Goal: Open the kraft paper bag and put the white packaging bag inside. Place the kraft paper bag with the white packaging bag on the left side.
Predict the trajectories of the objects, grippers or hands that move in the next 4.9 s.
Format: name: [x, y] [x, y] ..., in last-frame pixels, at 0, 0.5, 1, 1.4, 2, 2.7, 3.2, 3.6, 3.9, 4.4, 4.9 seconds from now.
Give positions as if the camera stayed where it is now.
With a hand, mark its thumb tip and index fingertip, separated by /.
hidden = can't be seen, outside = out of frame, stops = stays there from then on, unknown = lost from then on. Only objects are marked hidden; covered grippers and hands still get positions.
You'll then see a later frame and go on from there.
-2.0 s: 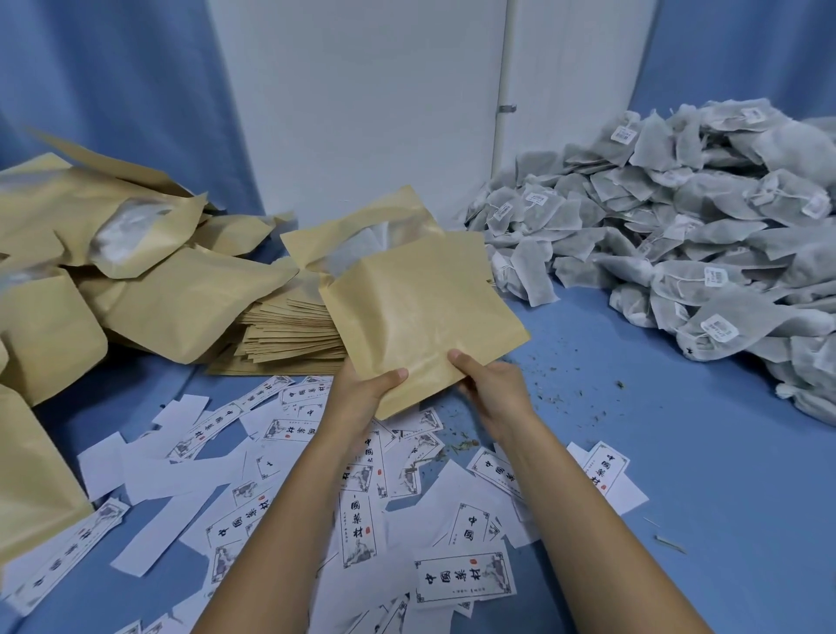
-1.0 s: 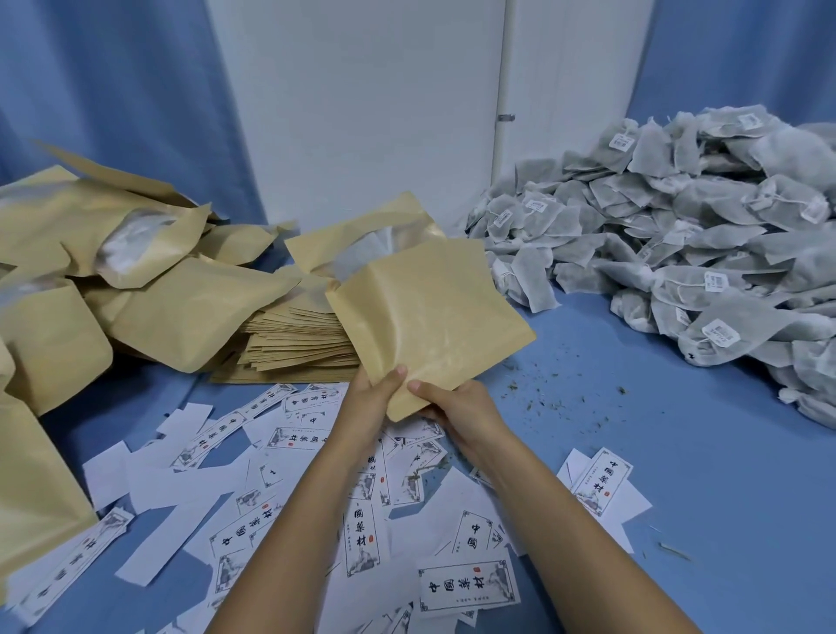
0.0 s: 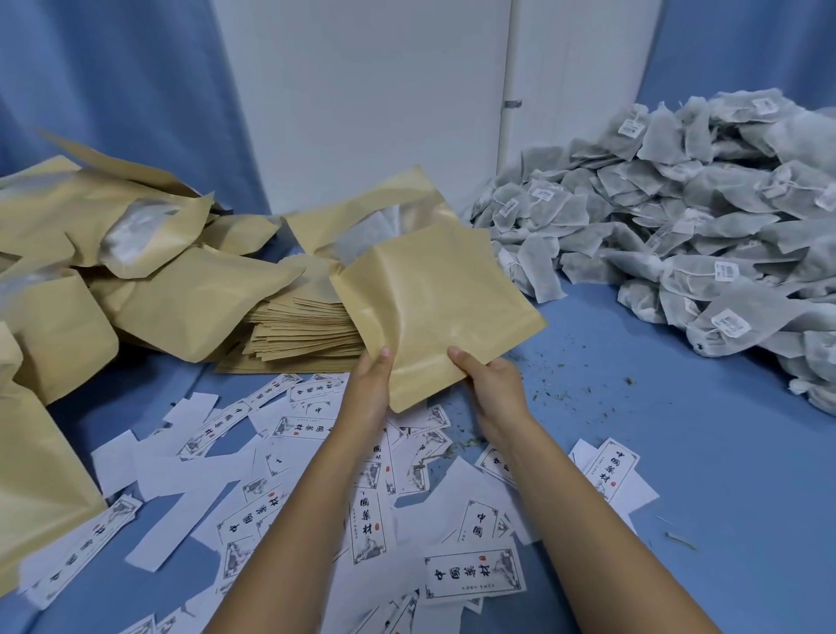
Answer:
kraft paper bag with window: [415, 290] [418, 289] [408, 271] [283, 258] outside outside outside outside outside hidden hidden
kraft paper bag with window: hidden hidden hidden [424, 263] [424, 263] [397, 267] [402, 324] [410, 428] [415, 428] [414, 425] [402, 433]
left hand: [386, 344]/[391, 332] [374, 343]/[380, 330] [350, 316]/[357, 300] [190, 303]/[206, 292] outside [315, 317]/[317, 303] [436, 389]/[445, 370] [538, 353]/[515, 386] [528, 354]/[517, 378] [534, 359]/[524, 380] [518, 380]/[517, 395]
right hand: [449, 349]/[452, 362] [497, 330]/[500, 326] [497, 326]/[484, 332] [365, 317]/[363, 313] [14, 319]/[22, 320] [409, 310]/[417, 290] [520, 322]/[534, 310] [535, 381]/[516, 385] [535, 373]/[515, 378] [535, 378]/[514, 372] [534, 398]/[518, 388]

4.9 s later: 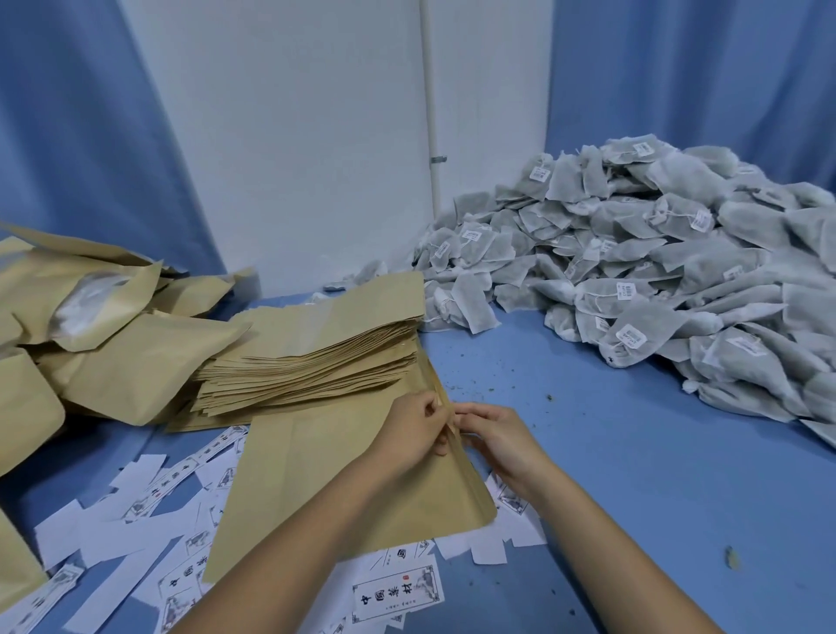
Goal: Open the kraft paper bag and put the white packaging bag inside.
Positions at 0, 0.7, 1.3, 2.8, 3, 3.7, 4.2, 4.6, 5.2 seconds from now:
kraft paper bag with window: [350, 471] [350, 459] [317, 419] [450, 408] [444, 414] [428, 429] [467, 427] [466, 433] [457, 422]
handful of white sachets: [637, 333] [637, 333] [637, 333] [606, 293] [617, 288] hidden hidden hidden hidden
handful of white sachets: [738, 358] [738, 358] [738, 358] [738, 358] [738, 358] [738, 358] [746, 357] [628, 349] [645, 322]
left hand: [440, 408]/[438, 421] [450, 410]/[462, 419] [451, 358]/[454, 368] [556, 322]/[555, 325] [549, 320]/[546, 328] [561, 336]/[561, 346] [566, 318]/[567, 328] [568, 320]/[569, 328] [544, 304]/[543, 310]
right hand: [453, 422]/[437, 415] [463, 418]/[467, 433] [447, 406]/[437, 420] [595, 322]/[602, 316] [610, 297]/[609, 292] unknown

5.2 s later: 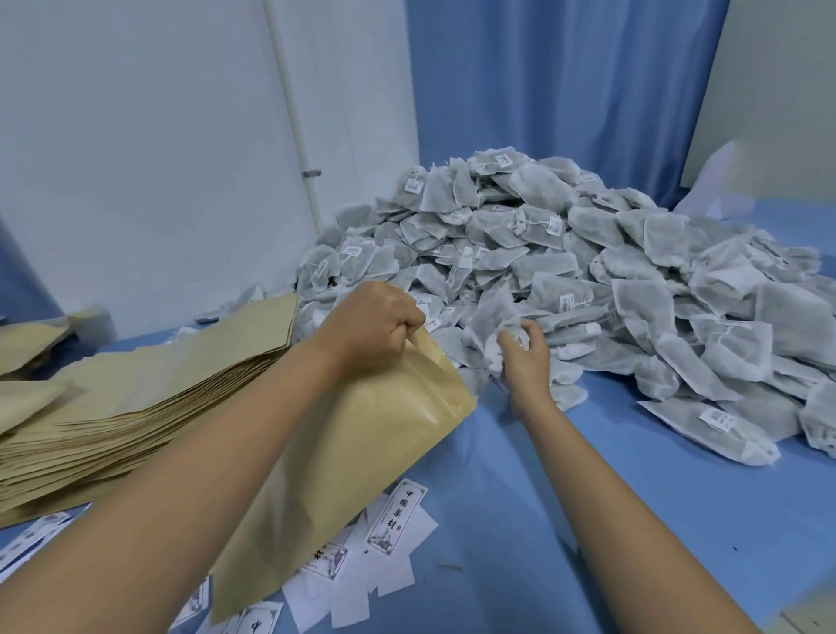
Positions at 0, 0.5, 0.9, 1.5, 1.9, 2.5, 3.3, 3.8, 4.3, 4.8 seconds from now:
kraft paper bag with window: [333, 457] [259, 468] [135, 529] [2, 582] outside outside [17, 583] outside [30, 582] [63, 564]
handful of white sachets: [499, 329] [436, 352] [284, 354] hidden hidden hidden hidden hidden hidden hidden
left hand: [388, 326]/[386, 333] [328, 334]/[327, 338] [200, 351]/[204, 363] [60, 408]/[56, 425] [8, 406]/[1, 414] [50, 419]/[43, 423] [77, 407]/[78, 421] [38, 398]/[45, 418] [85, 418]/[86, 433] [133, 397]/[146, 418]
right hand: [498, 336]/[505, 325] [441, 375]/[452, 358] [297, 372]/[287, 371] [121, 452]/[86, 466] [168, 558]/[179, 510] [216, 540]/[225, 529] [118, 416]/[98, 423] [102, 432]/[89, 440] unknown

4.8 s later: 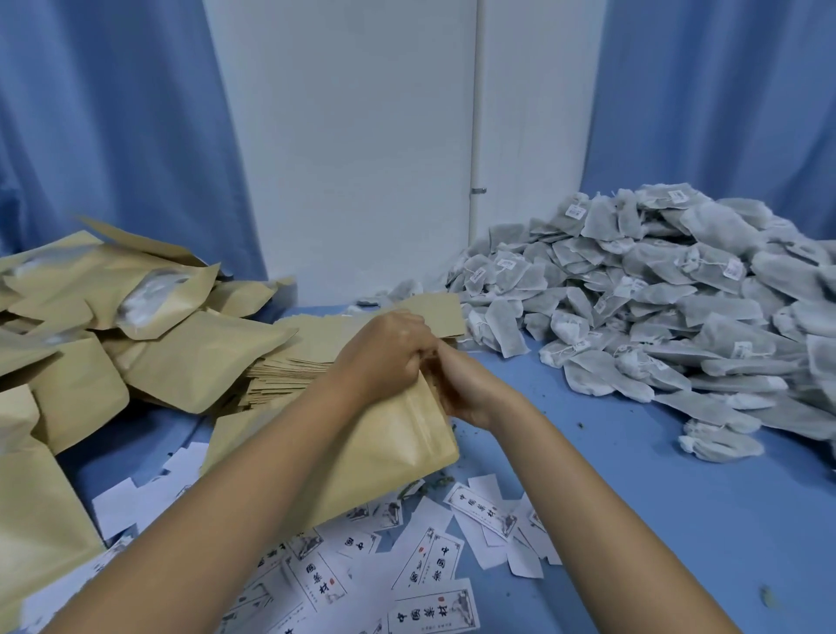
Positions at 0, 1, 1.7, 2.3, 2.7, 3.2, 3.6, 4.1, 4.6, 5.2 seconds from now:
kraft paper bag with window: [346, 451] [399, 334] [382, 350] [386, 350] [385, 352] [382, 351] [384, 353] stops
left hand: [409, 345]/[413, 362] [366, 373]/[385, 385] [378, 419]/[371, 404] [381, 422]/[376, 408] [381, 415]/[372, 410] [380, 411]/[372, 403] [384, 411]/[376, 398] [383, 407]/[380, 397] [381, 402]/[386, 400] [374, 391]/[391, 396]
right hand: [412, 345]/[406, 366] [449, 358]/[443, 344] [455, 375]/[456, 380] [454, 383]/[467, 397] [440, 391]/[455, 400] [422, 394]/[438, 408] [413, 399]/[419, 404] [399, 409]/[402, 410] [386, 416]/[393, 429] [369, 427]/[371, 420]

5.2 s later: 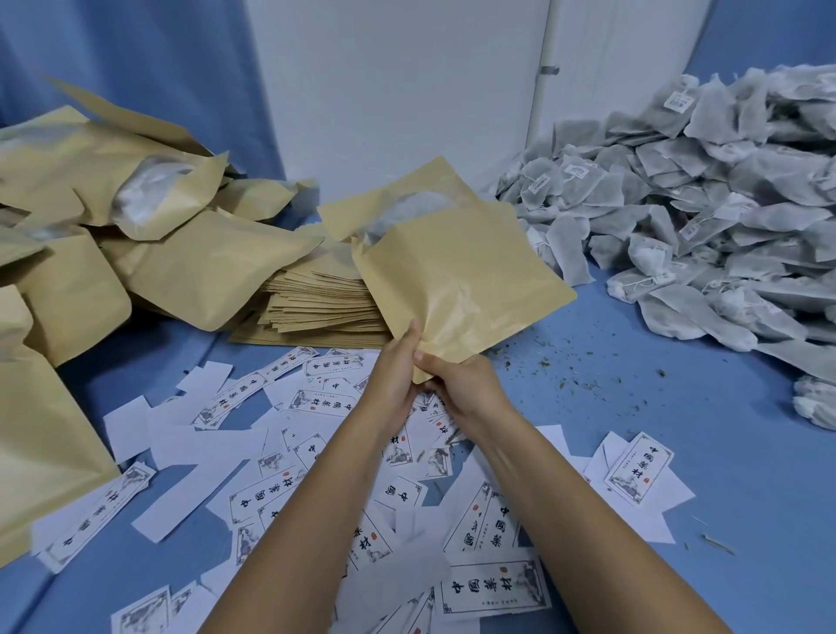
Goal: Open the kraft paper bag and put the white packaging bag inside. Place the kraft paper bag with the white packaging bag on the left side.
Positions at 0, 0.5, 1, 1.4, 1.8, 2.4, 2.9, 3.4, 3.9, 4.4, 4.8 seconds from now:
kraft paper bag with window: [444, 268] [437, 270] [442, 275] [434, 229] [78, 218] [238, 275] stops
kraft paper bag with window: [329, 258] [329, 258] [329, 258] [329, 258] [329, 258] [329, 258] [329, 258] [409, 249] [468, 380] [453, 424] [453, 421]
left hand: [419, 319]/[438, 326] [408, 325]/[423, 333] [419, 366]/[421, 351] [369, 282]/[377, 265] [149, 278]/[158, 260] [9, 242]/[46, 260] [238, 262]/[249, 271] [425, 326]/[426, 279] [543, 415]/[546, 371] [588, 380]/[564, 374] [584, 380]/[566, 353]
right hand: [411, 360]/[413, 352] [493, 314]/[501, 326] [531, 316]/[536, 324] [523, 290]/[514, 272] [335, 279]/[335, 255] [77, 266]/[85, 272] [241, 289]/[233, 279] [471, 297]/[460, 294] [585, 356]/[567, 346] [564, 371]/[553, 369] [568, 366]/[547, 362]

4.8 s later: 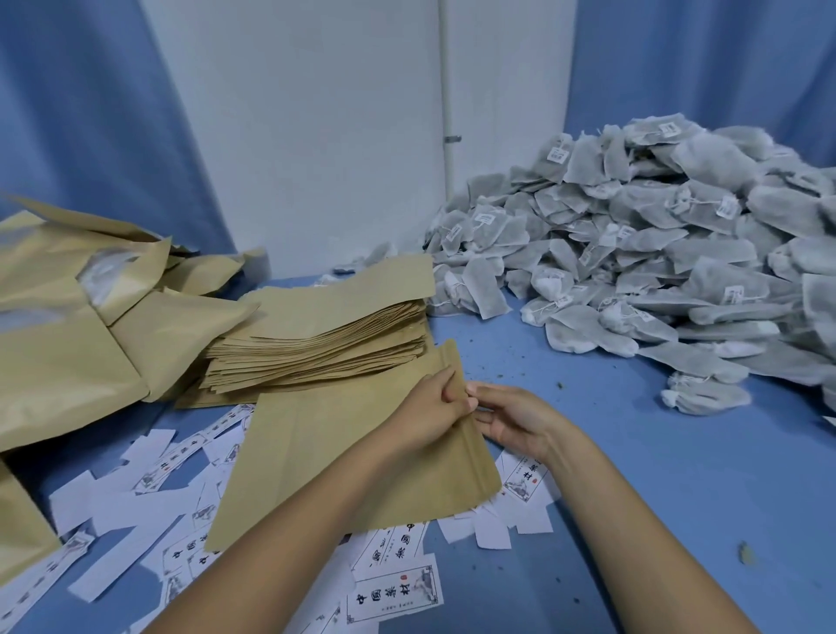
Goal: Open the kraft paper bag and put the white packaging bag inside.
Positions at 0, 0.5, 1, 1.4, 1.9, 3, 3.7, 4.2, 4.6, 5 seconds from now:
kraft paper bag with window: [355, 451] [345, 445] [371, 459] [363, 453] [351, 421] [396, 363] [438, 375] [390, 390] [378, 394] [430, 408]
handful of white sachets: [584, 329] [584, 329] [584, 329] [584, 329] [584, 329] [584, 329] [580, 283] [497, 320] hidden hidden
left hand: [475, 400]/[465, 379] [461, 398]/[491, 356] [453, 392]/[462, 392] [445, 392]/[455, 397] [422, 386]/[428, 389] [460, 276]/[457, 290] [489, 296]/[489, 303] [446, 288]/[450, 295] [477, 311]/[468, 323] [494, 316]/[489, 327]
right hand: [462, 390]/[448, 389] [460, 405]/[456, 398] [473, 405]/[463, 391] [468, 410]/[459, 398] [463, 392]/[457, 380] [463, 315]/[450, 313] [584, 302]/[587, 311] [498, 334]/[498, 342] [457, 351]/[434, 349] [650, 370]/[676, 355]

